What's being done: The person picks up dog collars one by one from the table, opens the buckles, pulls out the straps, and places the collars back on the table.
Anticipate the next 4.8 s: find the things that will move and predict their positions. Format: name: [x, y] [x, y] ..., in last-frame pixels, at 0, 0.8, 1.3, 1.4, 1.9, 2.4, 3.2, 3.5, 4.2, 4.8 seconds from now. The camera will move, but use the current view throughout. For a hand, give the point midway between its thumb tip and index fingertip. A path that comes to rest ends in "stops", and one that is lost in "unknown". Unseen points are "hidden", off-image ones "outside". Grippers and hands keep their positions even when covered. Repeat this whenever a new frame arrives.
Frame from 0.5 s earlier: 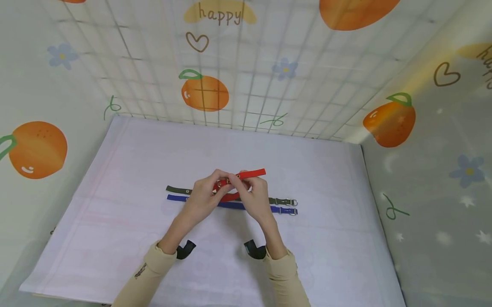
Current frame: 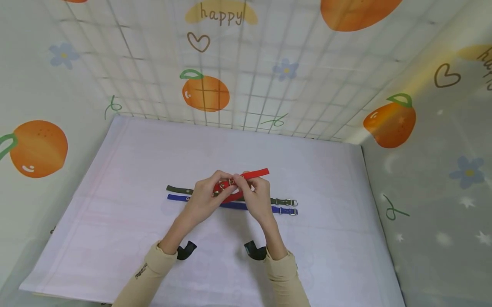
red dog collar: [233, 197] [233, 200] [229, 215] [228, 217] [229, 220] [231, 220] [228, 220] [229, 216] [233, 213] [232, 212]

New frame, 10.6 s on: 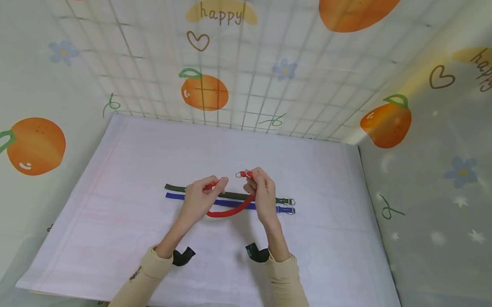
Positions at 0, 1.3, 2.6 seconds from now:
red dog collar: [225, 214] [229, 176] [232, 186]
left hand: [242, 184] [185, 163] [191, 173]
right hand: [266, 175] [304, 173] [301, 189]

